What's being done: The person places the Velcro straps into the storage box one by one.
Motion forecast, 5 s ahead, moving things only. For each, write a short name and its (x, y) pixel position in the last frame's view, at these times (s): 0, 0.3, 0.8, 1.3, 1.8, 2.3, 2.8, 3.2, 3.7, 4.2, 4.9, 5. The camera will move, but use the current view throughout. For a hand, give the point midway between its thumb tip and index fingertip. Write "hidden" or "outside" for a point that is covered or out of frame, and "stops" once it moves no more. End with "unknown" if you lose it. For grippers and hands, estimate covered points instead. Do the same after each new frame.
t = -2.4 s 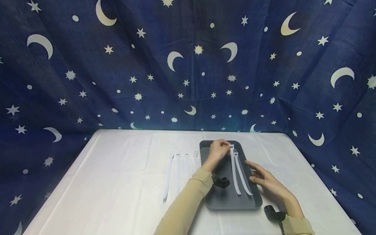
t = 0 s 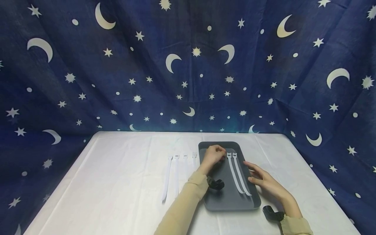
left hand: (227, 153) (226, 153) (224, 155) (218, 158) (210, 156) (200, 154) (188, 148) (176, 145) (169, 147) (167, 150) (169, 154) (169, 154)

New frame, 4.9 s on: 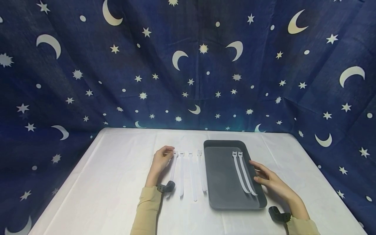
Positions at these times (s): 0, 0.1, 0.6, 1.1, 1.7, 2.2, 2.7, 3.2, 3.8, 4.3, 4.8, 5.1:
white Velcro strap: (173, 175) (173, 175) (173, 175) (174, 174) (173, 173) (174, 172) (174, 171) (177, 173) (187, 174) (192, 173) (200, 174) (205, 178)
left hand: (174, 151) (174, 151) (175, 152) (174, 151) (175, 149) (176, 147) (178, 146) (180, 144) (185, 142) (194, 144) (199, 146) (204, 147)

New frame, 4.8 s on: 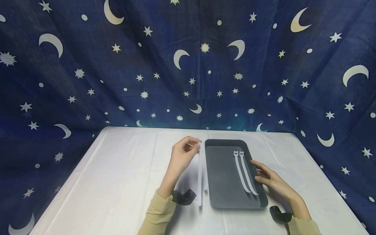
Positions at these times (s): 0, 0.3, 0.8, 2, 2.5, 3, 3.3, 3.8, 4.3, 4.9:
white Velcro strap: (200, 174) (204, 177) (215, 183) (233, 173) (233, 171) (232, 171) (232, 172) (232, 174) stops
left hand: (200, 145) (205, 147) (216, 152) (231, 144) (232, 144) (232, 145) (231, 147) (230, 152) (229, 153) (228, 155)

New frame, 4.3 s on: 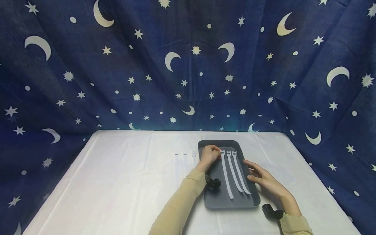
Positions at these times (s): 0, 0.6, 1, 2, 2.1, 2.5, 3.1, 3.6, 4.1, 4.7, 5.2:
left hand: (222, 154) (221, 155) (221, 155) (221, 151) (221, 151) (221, 150) (221, 148) (219, 148) (213, 149) (203, 149) (193, 150)

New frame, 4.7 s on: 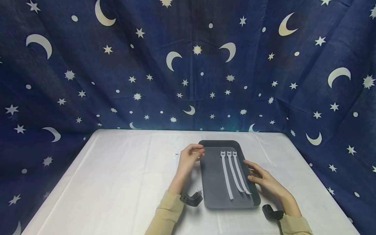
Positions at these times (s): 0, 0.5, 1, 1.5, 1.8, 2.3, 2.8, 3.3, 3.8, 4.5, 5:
white Velcro strap: (177, 162) (177, 162) (177, 162) (177, 162) (177, 162) (177, 162) (177, 162) (176, 177) stops
left hand: (204, 149) (194, 150) (184, 150) (178, 151) (173, 150) (172, 152) (174, 152) stops

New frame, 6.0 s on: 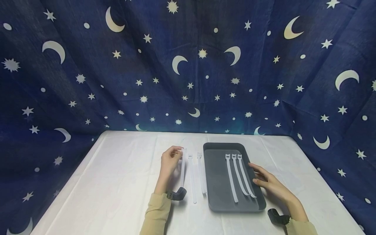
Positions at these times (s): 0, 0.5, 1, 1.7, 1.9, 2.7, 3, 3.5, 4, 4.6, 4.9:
white Velcro strap: (183, 174) (184, 172) (186, 172) (192, 173) (196, 174) (213, 179) (221, 175) stops
left hand: (183, 151) (184, 149) (187, 147) (194, 147) (198, 148) (212, 152) (218, 150) (222, 148) (224, 150) (223, 153) (223, 154)

